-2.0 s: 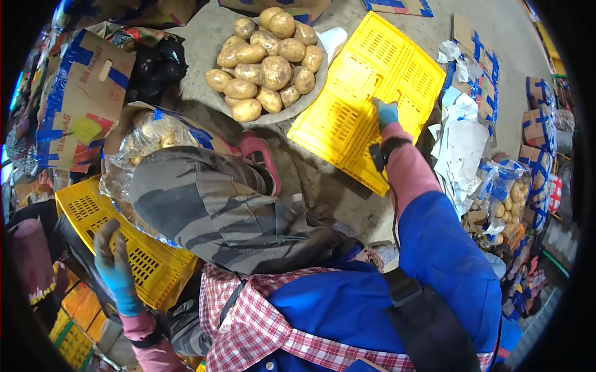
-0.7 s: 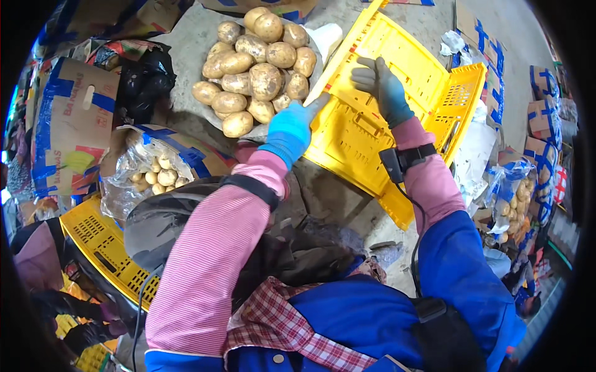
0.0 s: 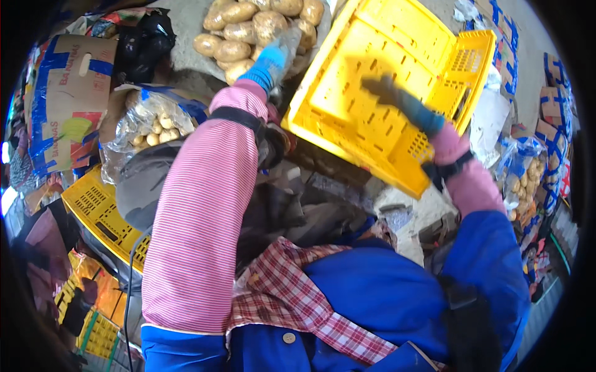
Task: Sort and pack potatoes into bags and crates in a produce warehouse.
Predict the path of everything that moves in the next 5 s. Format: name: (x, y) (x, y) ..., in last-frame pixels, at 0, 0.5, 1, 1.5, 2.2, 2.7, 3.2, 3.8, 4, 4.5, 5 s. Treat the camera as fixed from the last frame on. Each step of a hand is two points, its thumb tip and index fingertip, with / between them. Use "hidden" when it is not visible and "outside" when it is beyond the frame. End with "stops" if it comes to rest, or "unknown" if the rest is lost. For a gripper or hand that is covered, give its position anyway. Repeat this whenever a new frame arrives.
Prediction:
empty yellow folding crate: (386, 93) (386, 98) (382, 79) (409, 68) (275, 257) (275, 257) (275, 257) hidden hidden hidden hidden
left hand: (301, 32)/(307, 45) (316, 88)/(313, 60) (312, 89)/(310, 54) (318, 92)/(308, 63) (142, 322)/(137, 319) (193, 329)/(189, 329) (170, 333)/(163, 329) (163, 265)/(156, 263) (165, 255)/(155, 253) (162, 293)/(150, 287) (263, 352)/(265, 349)
right hand: (388, 85)/(368, 87) (383, 66)/(372, 68) (421, 33)/(406, 24) (503, 52)/(494, 47) (230, 123)/(211, 106) (307, 75)/(305, 67) (99, 141)/(88, 135) (188, 221)/(178, 219) (181, 223)/(178, 213) (187, 229)/(182, 221) (141, 293)/(143, 293)

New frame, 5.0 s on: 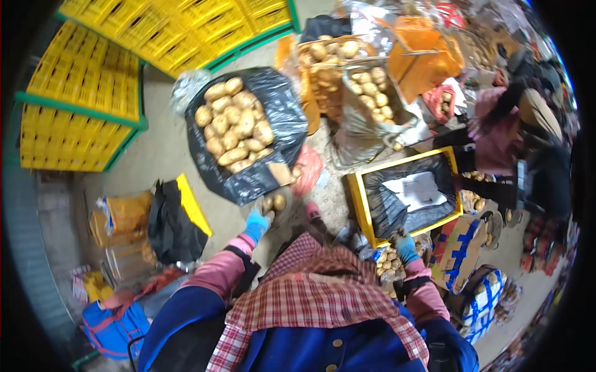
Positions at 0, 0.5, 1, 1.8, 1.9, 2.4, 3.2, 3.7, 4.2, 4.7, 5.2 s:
black fabric liner: (326, 26) (326, 26) (326, 26) (326, 26) (326, 26) (321, 34) (327, 16) outside (405, 143) (421, 249) (325, 332)
potato: hidden (323, 38) (323, 38) (329, 29) (337, 23) hidden hidden hidden hidden hidden hidden
left hand: (275, 210)/(266, 196) (240, 226)/(229, 215) (241, 242)/(236, 235) (264, 213)/(262, 216) (261, 213)/(259, 215) (266, 199)/(265, 202) (243, 190)/(243, 185) (262, 103)/(266, 96) (399, 195)/(392, 188) (394, 286)/(397, 277) (372, 259)/(373, 256)
right hand: (394, 235)/(392, 229) (377, 192)/(384, 185) (330, 43)/(332, 41) (332, 32)/(329, 27) (337, 28)/(329, 22) (321, 52)/(322, 49) (360, 16)/(362, 16) outside (405, 232)/(412, 235) (377, 293)/(394, 296) (296, 369)/(299, 370)

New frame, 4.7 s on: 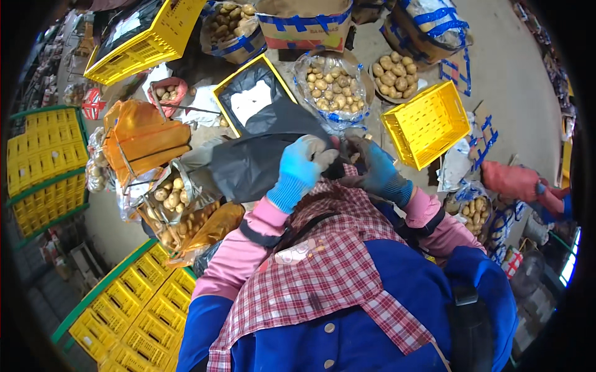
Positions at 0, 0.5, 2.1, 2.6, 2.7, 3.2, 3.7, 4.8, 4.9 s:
packed yellow crate with black liner and white paper: (253, 100) (253, 100) (253, 100) (253, 100) (253, 100) (253, 100) (253, 100) (257, 118) (258, 112)
black fabric liner: (265, 158) (438, 150) hidden hidden hidden hidden hidden hidden hidden
left hand: (330, 155)/(316, 160) (325, 152)/(324, 146) (251, 221)/(244, 222) (273, 235)/(268, 233) (272, 232)/(269, 230) (269, 214)/(266, 214) (285, 168)/(278, 173) (298, 170)/(302, 173) (294, 165)/(297, 165)
right hand: (343, 175)/(347, 143) (485, 173)/(487, 168) (351, 94)/(347, 93) (350, 94)/(344, 88) (371, 91)/(363, 85) (335, 38)/(326, 31) (296, 29)/(295, 20) (235, 86)/(234, 80) (232, 82)/(231, 78)

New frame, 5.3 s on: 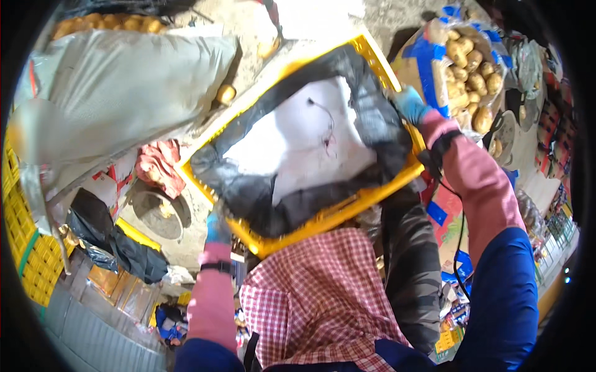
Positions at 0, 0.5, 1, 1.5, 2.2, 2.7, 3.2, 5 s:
packed yellow crate with black liner and white paper: (303, 149) (408, 278) (511, 252) (525, 206) hidden hidden hidden hidden
left hand: (218, 200)/(221, 203) (195, 302)/(198, 302) (563, 212)/(563, 113) unknown
right hand: (383, 90)/(386, 88) (526, 227)/(530, 210) (501, 274)/(499, 267) (497, 263)/(496, 262) (535, 105)/(537, 112) unknown

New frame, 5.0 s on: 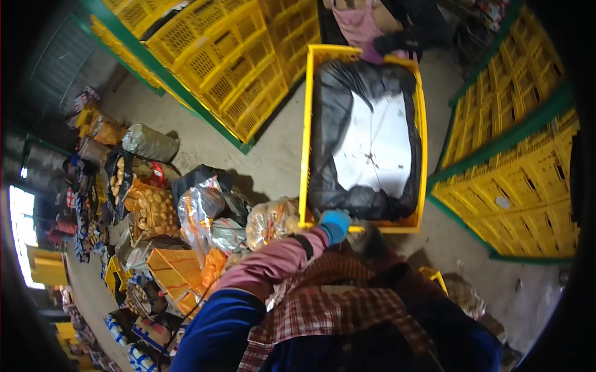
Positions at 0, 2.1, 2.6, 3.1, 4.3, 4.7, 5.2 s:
packed yellow crate with black liner and white paper: (365, 139) (155, 58) (161, 47) (143, 39) (174, 0) stops
left hand: (342, 229)/(343, 225) (115, 124)/(111, 113) (167, 108)/(157, 90) (141, 105)/(127, 93) (183, 56)/(167, 35) (315, 62)/(326, 42) (337, 136)/(345, 142)
right hand: (351, 232)/(355, 227) (115, 66)/(116, 66) (92, 62)/(106, 44) (119, 45)/(125, 24) (245, 61)/(248, 50) (330, 201)/(336, 210) (292, 283)/(287, 290)

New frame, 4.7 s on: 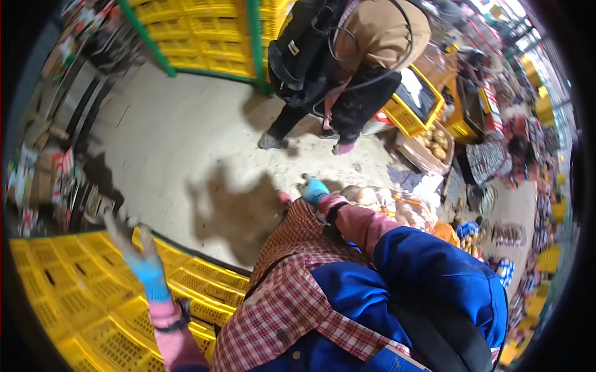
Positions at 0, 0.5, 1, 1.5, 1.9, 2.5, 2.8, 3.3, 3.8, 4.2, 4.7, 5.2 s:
packed yellow crate with black liner and white paper: (412, 98) (412, 98) (412, 98) (391, 88) (381, 95) (374, 93) (364, 87) (359, 80) (328, 64) (312, 75) (518, 125) hidden
left hand: (144, 231)/(111, 217) (216, 196)/(220, 186) (267, 109)/(270, 105) (301, 159)/(298, 158) (339, 185)/(336, 183) (382, 166)/(377, 165) (395, 164)/(391, 165) (378, 155)/(373, 150) (338, 140)/(332, 126) (340, 168)/(334, 154) (512, 242)/(528, 217) unknown
right hand: (297, 185)/(302, 177) (384, 198)/(389, 200) (404, 156)/(403, 157) (419, 122)/(418, 122) (417, 132)/(414, 129) (429, 129)/(419, 128) (422, 109)/(415, 107) (395, 109)/(388, 103) (382, 110)/(375, 102) (400, 139)/(383, 138) (567, 148)/(551, 139) unknown

